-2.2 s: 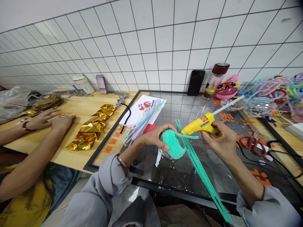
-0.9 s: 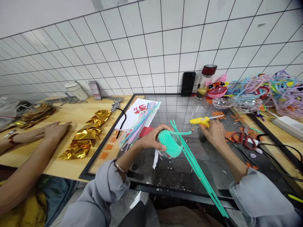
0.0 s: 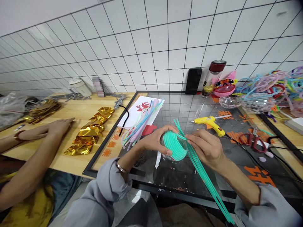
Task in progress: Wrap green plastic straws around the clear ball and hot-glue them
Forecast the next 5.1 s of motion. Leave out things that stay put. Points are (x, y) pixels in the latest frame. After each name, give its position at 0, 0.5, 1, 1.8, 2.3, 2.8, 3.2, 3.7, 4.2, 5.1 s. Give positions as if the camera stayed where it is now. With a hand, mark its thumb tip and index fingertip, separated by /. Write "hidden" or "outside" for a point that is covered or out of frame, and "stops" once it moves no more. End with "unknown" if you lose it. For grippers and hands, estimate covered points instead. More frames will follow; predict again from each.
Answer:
right hand: (190, 141)/(183, 139) (189, 143)/(180, 143) (188, 144)/(178, 144) (186, 144)/(179, 145) (187, 144)/(179, 145) (187, 144)/(179, 144) (186, 144)/(179, 144) (187, 144)/(179, 145) (187, 143)/(179, 144) (179, 152)/(179, 144)

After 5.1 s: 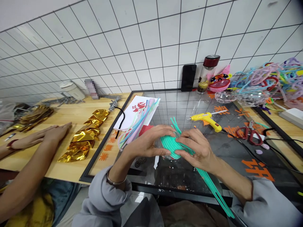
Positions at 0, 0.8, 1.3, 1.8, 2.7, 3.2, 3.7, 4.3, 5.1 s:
clear ball wrapped in green straws: (172, 146) (173, 145) (172, 144) (172, 144) (174, 142) (174, 143) (174, 141) (174, 142) (170, 140)
left hand: (171, 157)/(178, 138) (172, 163)/(178, 137) (172, 158)/(177, 135) (171, 157)/(177, 132) (176, 156)/(177, 132) (177, 156)/(177, 131) (177, 156)/(178, 131) (176, 156)/(177, 132) (175, 156)/(178, 134)
right hand: (177, 151)/(176, 143) (173, 155)/(176, 142) (173, 154)/(175, 141) (173, 160)/(174, 137) (173, 156)/(174, 135) (173, 156)/(174, 134) (173, 154)/(174, 133) (173, 156)/(175, 135) (183, 157)/(173, 156)

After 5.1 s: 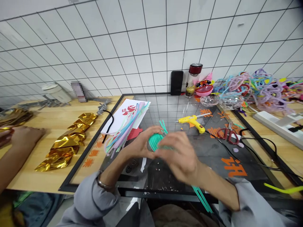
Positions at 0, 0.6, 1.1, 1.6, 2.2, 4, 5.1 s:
gold foil paper sheet: hidden hidden (140, 184) (177, 159) (182, 159) hidden (170, 166)

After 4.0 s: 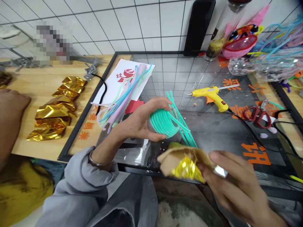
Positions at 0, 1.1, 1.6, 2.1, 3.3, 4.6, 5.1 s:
gold foil paper sheet: hidden (180, 151) (176, 163) (173, 163) (173, 162) outside outside

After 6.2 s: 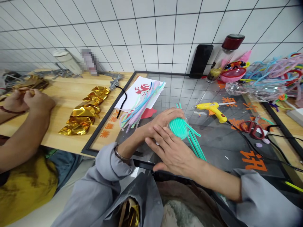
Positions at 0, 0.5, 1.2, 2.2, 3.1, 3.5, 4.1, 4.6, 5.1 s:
left hand: (186, 137)/(189, 124) (177, 142)/(184, 121) (175, 145)/(183, 123) (177, 143)/(183, 122) (177, 143)/(184, 122) (177, 145)/(184, 123) (178, 142)/(185, 120) (179, 139)/(186, 117) (181, 139)/(186, 117)

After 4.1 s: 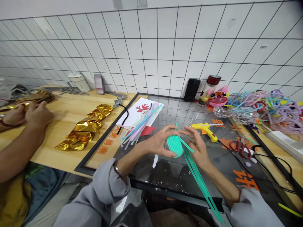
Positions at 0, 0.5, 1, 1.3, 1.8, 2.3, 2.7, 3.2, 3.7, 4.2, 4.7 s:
right hand: (187, 142)/(184, 129) (186, 137)/(185, 126) (186, 135)/(180, 131) stops

